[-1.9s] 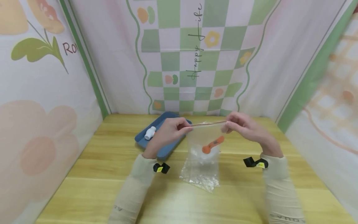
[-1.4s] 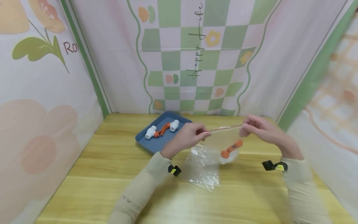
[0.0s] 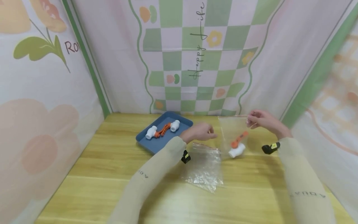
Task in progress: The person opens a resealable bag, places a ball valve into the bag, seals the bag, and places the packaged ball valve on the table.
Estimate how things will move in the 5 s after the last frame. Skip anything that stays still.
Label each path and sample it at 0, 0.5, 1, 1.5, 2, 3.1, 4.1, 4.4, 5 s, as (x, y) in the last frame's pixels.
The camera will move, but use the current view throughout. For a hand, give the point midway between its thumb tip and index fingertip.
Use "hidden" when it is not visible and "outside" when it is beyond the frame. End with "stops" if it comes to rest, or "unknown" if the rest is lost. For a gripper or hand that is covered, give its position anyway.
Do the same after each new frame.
clear zip bag: (204, 167) (204, 167) (204, 167) (204, 166) (204, 166) (211, 133) (203, 118) (201, 119) (203, 121)
left hand: (222, 136) (213, 156) (209, 157) (209, 150) (208, 149) (212, 126) (216, 130) (214, 132) (213, 132)
right hand: (255, 119) (251, 115) (249, 120) (241, 122) (233, 125) (220, 131) (216, 130) stops

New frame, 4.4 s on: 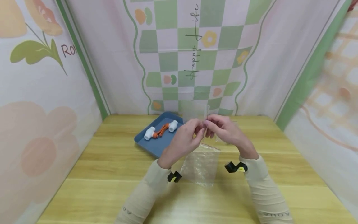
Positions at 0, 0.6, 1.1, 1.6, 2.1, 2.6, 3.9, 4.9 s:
clear zip bag: (196, 116) (197, 118) (204, 127) (205, 128) (205, 128) (204, 128) (201, 127) (199, 123)
left hand: (211, 130) (210, 131) (209, 133) (211, 132) (209, 132) (201, 127) (187, 126) (192, 120)
right hand: (212, 126) (211, 127) (212, 130) (213, 130) (216, 130) (218, 130) (220, 130) (207, 123)

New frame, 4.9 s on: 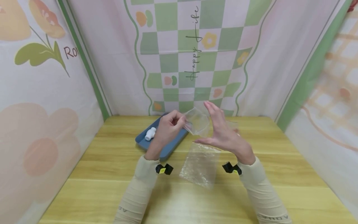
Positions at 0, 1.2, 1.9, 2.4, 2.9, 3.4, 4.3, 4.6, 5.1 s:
clear zip bag: (199, 123) (199, 128) (201, 131) (202, 132) (201, 133) stops
left hand: (192, 120) (187, 128) (184, 120) (183, 122) (182, 122) (180, 126) (176, 128) (176, 129) (176, 126)
right hand: (207, 124) (204, 128) (206, 130) (206, 131) (206, 131) stops

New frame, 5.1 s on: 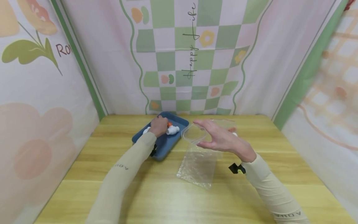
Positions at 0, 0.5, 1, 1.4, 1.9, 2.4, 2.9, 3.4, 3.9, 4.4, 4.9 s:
clear zip bag: (198, 134) (199, 134) (201, 132) (201, 131) (205, 132) (206, 135) (206, 138) (206, 140) (205, 142) (203, 143) (202, 144)
white ball valve with orange handle: (172, 129) (174, 127) (179, 120) (183, 117) (190, 123) (193, 125) (198, 125) (197, 126) (196, 128) stops
left hand: (173, 125) (177, 120) (183, 110) (186, 106) (195, 110) (200, 112) (204, 115) (203, 115) (203, 117) (206, 117) (209, 119)
right hand: (203, 133) (204, 133) (206, 131) (206, 130) (207, 127) (206, 126) stops

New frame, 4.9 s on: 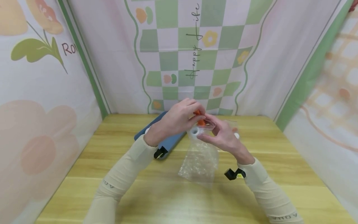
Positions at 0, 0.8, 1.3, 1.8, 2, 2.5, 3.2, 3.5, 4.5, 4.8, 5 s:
clear zip bag: (204, 142) (203, 137) (202, 136) (201, 136) (200, 136) (195, 137) (194, 138) (195, 139) (200, 137) (196, 132) (199, 133)
white ball valve with orange handle: (197, 128) (202, 124) (201, 127) (202, 135) (201, 139) (195, 143) (194, 143) (195, 146) (199, 144) (194, 136) (196, 138)
left hand: (211, 118) (204, 124) (207, 119) (206, 116) (204, 116) (200, 115) (188, 115) (188, 118) (196, 120) (194, 116) (194, 116)
right hand: (206, 125) (211, 117) (208, 118) (208, 120) (208, 122) (208, 130) (214, 134) (213, 133) (219, 129) (223, 126) (223, 125)

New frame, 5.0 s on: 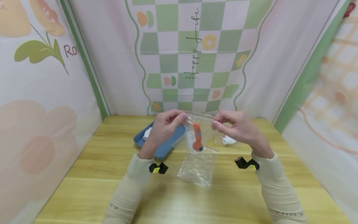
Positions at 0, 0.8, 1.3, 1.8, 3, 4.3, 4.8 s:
clear zip bag: (197, 134) (195, 138) (194, 140) (194, 144) (191, 145) stops
white ball valve with orange handle: (195, 139) (195, 143) (194, 145) (195, 150) (192, 151) stops
left hand: (193, 117) (201, 120) (200, 122) (201, 125) (200, 127) stops
right hand: (221, 126) (204, 122) (206, 127) (205, 129) (202, 130) stops

